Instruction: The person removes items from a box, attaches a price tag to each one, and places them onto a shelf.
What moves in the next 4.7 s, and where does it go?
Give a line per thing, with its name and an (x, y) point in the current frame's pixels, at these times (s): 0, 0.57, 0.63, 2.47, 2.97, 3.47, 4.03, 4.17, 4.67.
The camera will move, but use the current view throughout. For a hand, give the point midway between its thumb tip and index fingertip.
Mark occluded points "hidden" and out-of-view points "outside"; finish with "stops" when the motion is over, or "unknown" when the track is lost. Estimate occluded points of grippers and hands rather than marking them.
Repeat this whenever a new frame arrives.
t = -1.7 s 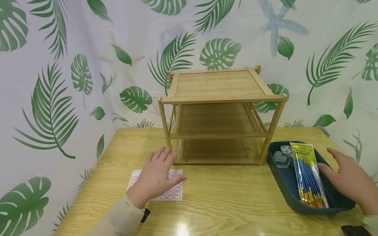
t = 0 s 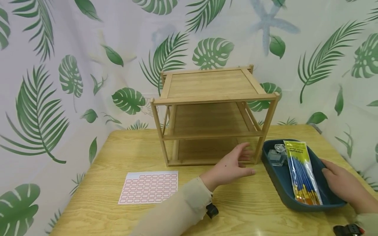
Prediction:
yellow pack of blue paintbrushes: (302, 172) (302, 172) (302, 172) (315, 173) (316, 165) (305, 157) (270, 164) (260, 165) (230, 178)
left hand: (254, 152) (284, 154) (287, 153) (312, 168) (309, 157) (297, 147) (266, 157) (258, 156) (236, 167)

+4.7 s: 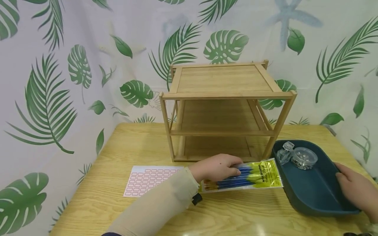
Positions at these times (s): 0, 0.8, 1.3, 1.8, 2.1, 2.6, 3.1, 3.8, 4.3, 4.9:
yellow pack of blue paintbrushes: (237, 178) (221, 184) stops
left hand: (244, 167) (232, 173) (231, 170) (231, 169) (229, 164) (219, 160) (202, 161) (174, 163) (158, 162) (151, 166)
right hand: (330, 160) (331, 160) (331, 160) (328, 158) (320, 155) (287, 151) (254, 152) (220, 157) (199, 162) (186, 166)

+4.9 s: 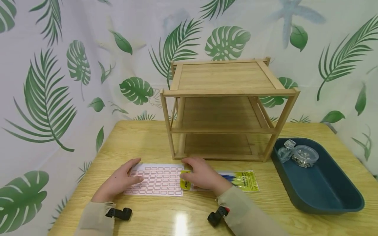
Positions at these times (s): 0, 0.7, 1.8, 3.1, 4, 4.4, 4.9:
sheet of red-bordered labels: (156, 180) (156, 180) (155, 182) (173, 167) (210, 150) (212, 150) (214, 165)
small price tag sticker: (148, 168) (148, 168) (149, 170) (159, 161) (195, 138) (200, 139) (211, 151)
left hand: (152, 164) (151, 166) (150, 170) (163, 156) (190, 134) (195, 132) (206, 141)
right hand: (187, 163) (184, 167) (184, 168) (205, 158) (239, 137) (244, 133) (226, 144)

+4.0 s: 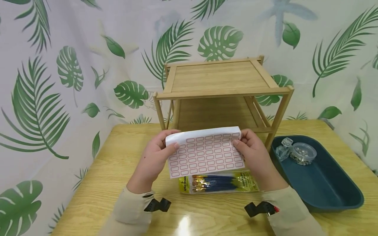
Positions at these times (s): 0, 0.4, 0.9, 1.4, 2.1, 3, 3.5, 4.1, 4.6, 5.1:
sheet of red-bordered labels: (206, 152) (208, 152) (210, 168) (208, 172) (203, 172) (206, 174) (207, 175) (205, 175) (205, 172) (196, 171)
small price tag sticker: (191, 140) (195, 141) (207, 153) (208, 156) (209, 158) (209, 157) (211, 156) (214, 154) (219, 151) (219, 149)
left hand: (186, 137) (191, 135) (202, 143) (204, 147) (207, 148) (207, 150) (205, 149) (203, 148) (202, 148) (185, 145)
right hand: (235, 137) (241, 133) (223, 145) (212, 153) (212, 153) (215, 155) (216, 157) (218, 156) (223, 149) (224, 147)

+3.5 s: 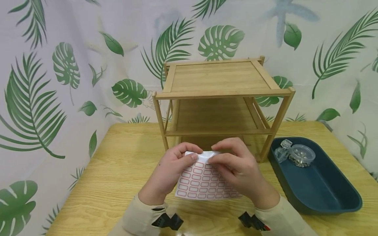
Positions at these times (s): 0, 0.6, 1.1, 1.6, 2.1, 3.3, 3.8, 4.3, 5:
sheet of red-bordered labels: (207, 177) (205, 178) (205, 174) (195, 173) (160, 173) (134, 184) stops
small price tag sticker: (211, 158) (213, 155) (218, 153) (218, 150) (217, 153) (216, 155) (215, 157) (214, 159) (213, 160)
left hand: (205, 150) (202, 149) (201, 149) (184, 145) (152, 147) (127, 164) (157, 155) (200, 155) (214, 157)
right hand: (216, 159) (217, 158) (223, 150) (223, 148) (222, 149) (222, 150) (222, 151) (220, 152) (218, 154)

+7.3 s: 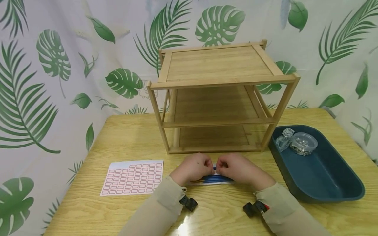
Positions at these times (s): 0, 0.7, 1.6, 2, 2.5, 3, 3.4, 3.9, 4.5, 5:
left hand: (217, 166) (216, 165) (214, 164) (215, 166) (215, 165) (212, 159) (200, 142) (169, 122) (169, 117) (170, 116)
right hand: (222, 166) (220, 165) (221, 164) (220, 165) (221, 164) (221, 164) (221, 164) (220, 164) (228, 161) (233, 167)

